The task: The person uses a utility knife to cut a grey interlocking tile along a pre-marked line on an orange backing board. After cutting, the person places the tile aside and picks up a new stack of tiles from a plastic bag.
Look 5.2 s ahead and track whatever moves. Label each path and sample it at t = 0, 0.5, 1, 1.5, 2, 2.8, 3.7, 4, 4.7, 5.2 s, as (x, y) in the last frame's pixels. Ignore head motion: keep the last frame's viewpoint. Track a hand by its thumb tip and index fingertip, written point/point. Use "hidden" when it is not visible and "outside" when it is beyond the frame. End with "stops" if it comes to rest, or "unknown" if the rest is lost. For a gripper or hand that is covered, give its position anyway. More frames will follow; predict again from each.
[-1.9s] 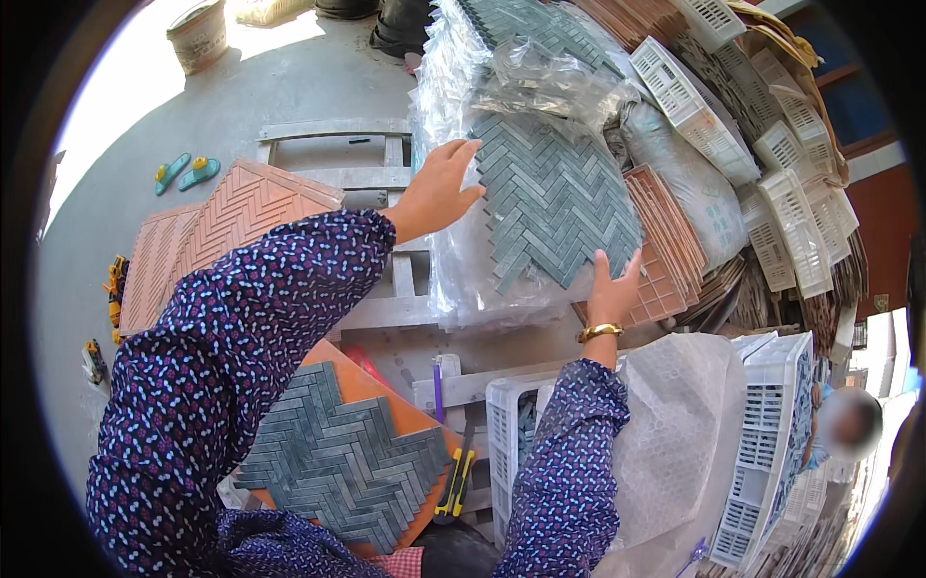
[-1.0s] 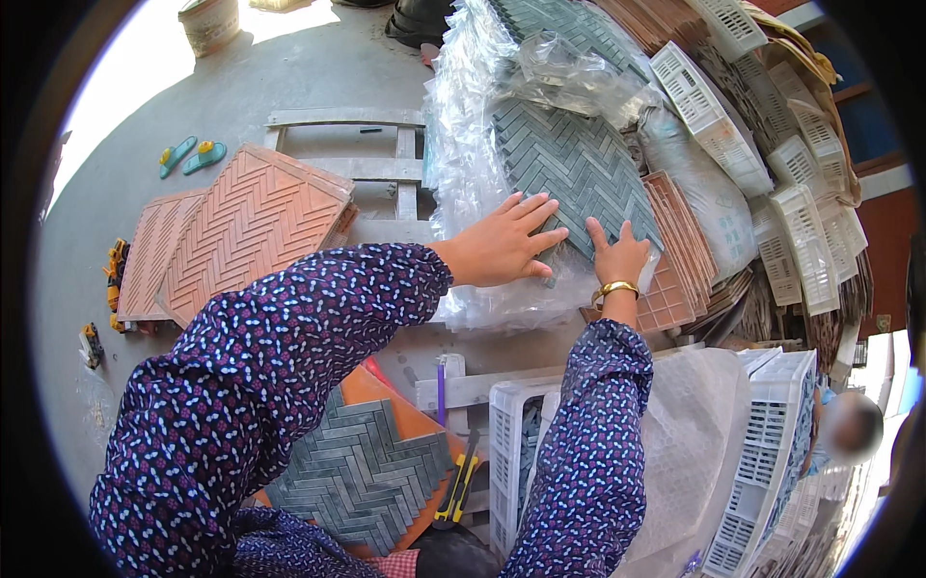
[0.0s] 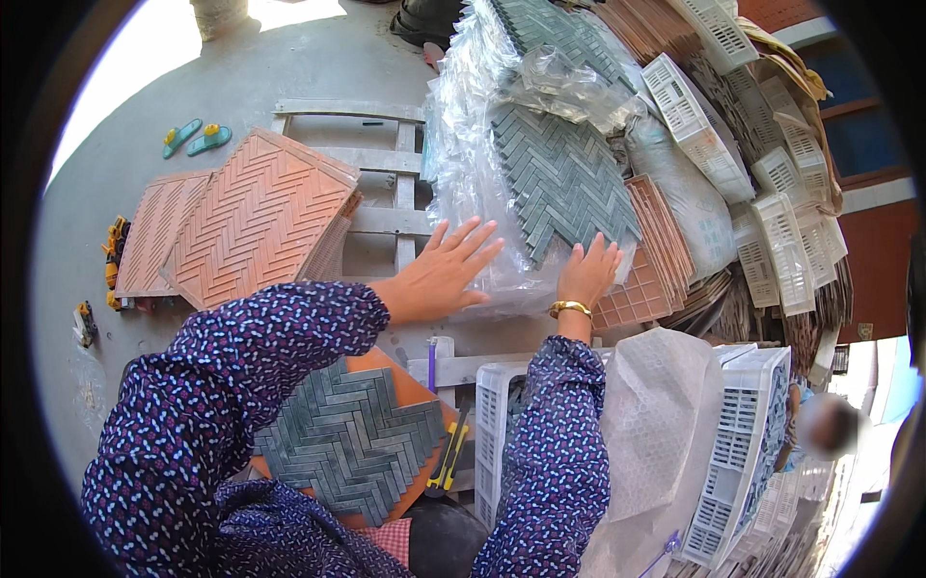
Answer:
pink herringbone mould tray: (260, 224) (260, 224) (260, 224) (260, 224) (260, 224) (255, 229) (189, 191) (132, 214) (121, 247) (120, 249)
left hand: (482, 298)/(497, 248) (299, 405)/(309, 382) (289, 388)/(298, 358) (279, 365)/(282, 336) (268, 359)/(266, 328) (246, 314)/(242, 289) (171, 217)/(179, 216) (140, 246)/(141, 242) (191, 227)/(193, 235) (234, 212)/(238, 201)
right hand: (572, 242)/(596, 232) (530, 234)/(555, 210) (540, 247)/(564, 220) (405, 450)/(440, 429) (378, 455)/(408, 433) (722, 527)/(732, 509) (486, 553)/(490, 544) (489, 550)/(494, 541) (482, 548)/(485, 542) (468, 532)/(471, 530)

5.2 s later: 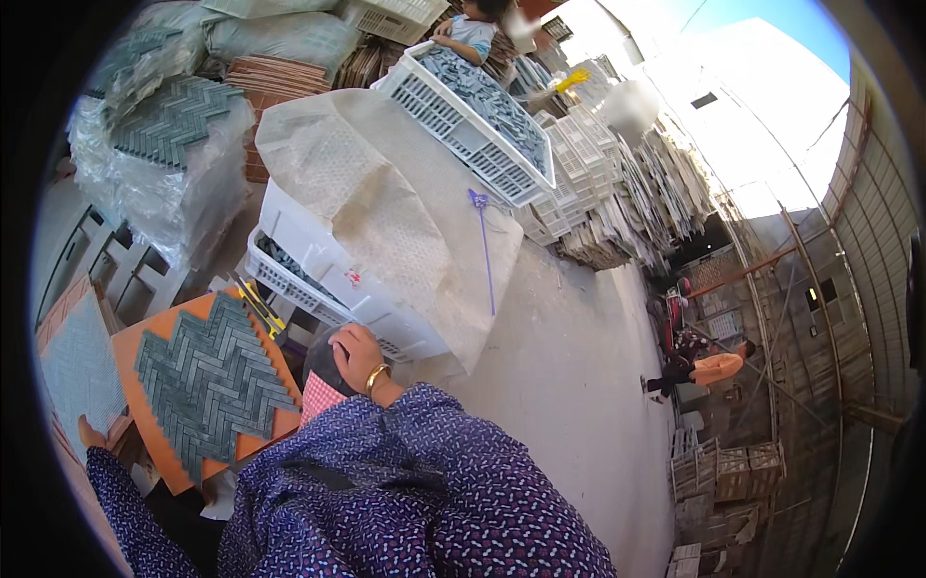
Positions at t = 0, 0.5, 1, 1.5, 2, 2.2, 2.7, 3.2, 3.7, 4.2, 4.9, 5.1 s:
pale grey mesh-backed tile sheet: (80, 373) (84, 371) (76, 392) (82, 377) (67, 393) (69, 390) (76, 381) (63, 372) (56, 373) (61, 376) stops
left hand: (81, 424)/(75, 415) (86, 429)/(90, 424) (99, 432)/(99, 436) (110, 413)/(107, 416) (84, 406)/(88, 406) (102, 415)/(96, 409) (101, 413)/(97, 414) (73, 409)/(77, 400) (63, 398)/(67, 389) (66, 397)/(70, 387) (70, 395)/(77, 384) (74, 393)/(77, 387)
right hand: (337, 345)/(335, 341) (340, 350)/(338, 348) (353, 349)/(349, 345) (362, 337)/(359, 334) (355, 344)/(352, 339) (349, 341)/(345, 336) (331, 338)/(329, 324) (338, 340)/(338, 331) stops

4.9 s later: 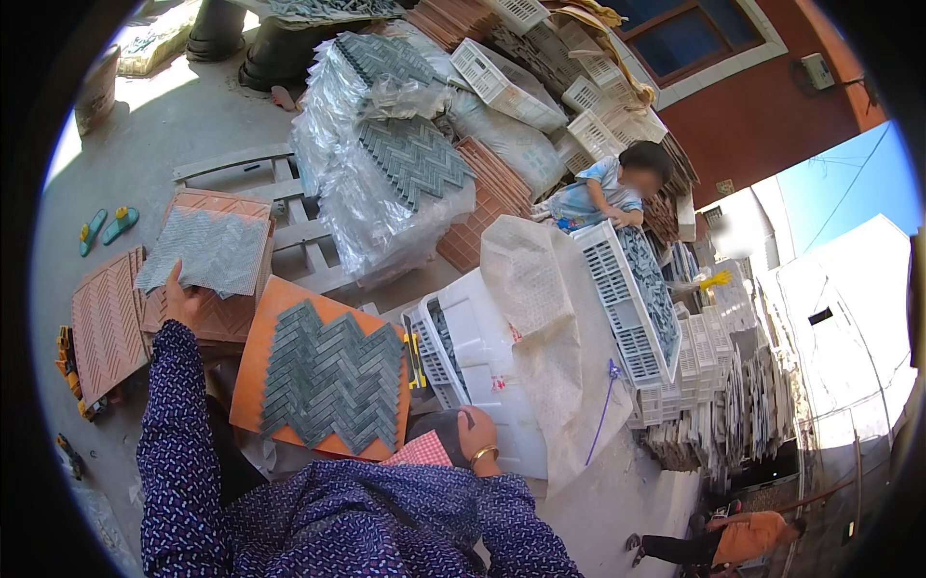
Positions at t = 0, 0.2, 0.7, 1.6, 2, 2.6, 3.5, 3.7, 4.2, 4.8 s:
pale grey mesh-backed tile sheet: (204, 250) (210, 250) (204, 251) (192, 215) (180, 252) (194, 282) stops
left hand: (180, 260)/(192, 260) (186, 264)/(191, 263) (193, 265)/(193, 261) (176, 241)/(179, 232) (171, 266)/(171, 258) (193, 329)/(181, 317) (196, 335)/(180, 319) (196, 337)/(185, 322) (172, 320)/(167, 314) (127, 342)/(127, 332)

